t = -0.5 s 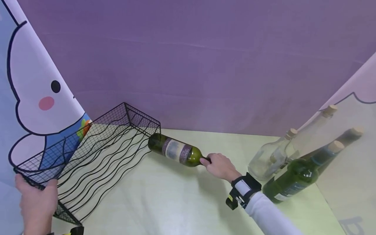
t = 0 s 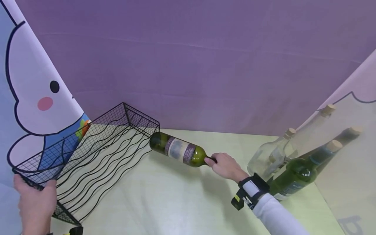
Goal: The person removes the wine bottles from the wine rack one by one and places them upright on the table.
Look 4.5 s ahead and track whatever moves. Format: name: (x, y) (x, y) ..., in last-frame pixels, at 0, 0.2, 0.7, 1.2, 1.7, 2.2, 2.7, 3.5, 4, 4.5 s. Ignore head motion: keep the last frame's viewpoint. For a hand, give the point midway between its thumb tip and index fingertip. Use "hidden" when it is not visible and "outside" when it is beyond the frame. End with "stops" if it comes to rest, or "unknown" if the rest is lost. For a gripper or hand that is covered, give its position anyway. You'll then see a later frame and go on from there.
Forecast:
olive green wine bottle with purple label: (180, 151) (179, 148) (180, 140) (187, 132) (193, 130) (199, 128) (204, 130) (206, 135) (205, 140) (204, 142)
right hand: (205, 160) (205, 159) (205, 154) (209, 150) (214, 149) (217, 148) (219, 149) (217, 154) (216, 158) (216, 162)

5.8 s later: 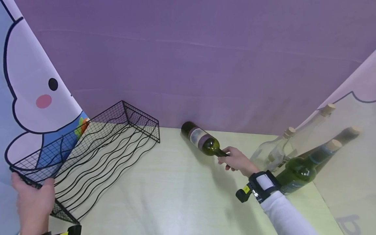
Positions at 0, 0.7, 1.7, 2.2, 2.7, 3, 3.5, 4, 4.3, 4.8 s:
olive green wine bottle with purple label: (202, 140) (204, 134) (215, 133) (215, 131) (207, 135) (205, 136) (208, 135) (209, 135) (208, 136) (210, 139)
right hand: (216, 155) (223, 135) (236, 122) (222, 123) (208, 130) (206, 130) (211, 126) (215, 122) (215, 119) (215, 114)

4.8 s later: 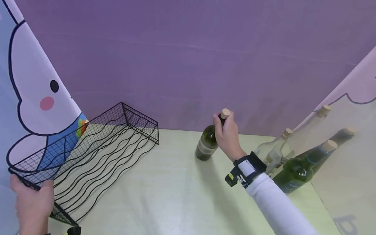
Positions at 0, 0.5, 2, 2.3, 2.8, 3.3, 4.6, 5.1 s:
olive green wine bottle with purple label: (209, 140) (208, 141) (208, 142) (207, 143) (207, 143) (211, 141) (229, 137) (239, 136)
right hand: (214, 116) (213, 111) (208, 118) (207, 120) (206, 122) (211, 120) (233, 117) (245, 116)

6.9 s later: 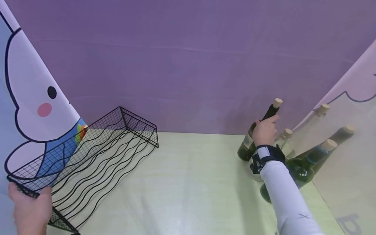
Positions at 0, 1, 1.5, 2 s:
right hand: (261, 117) (266, 110) (271, 96) unknown

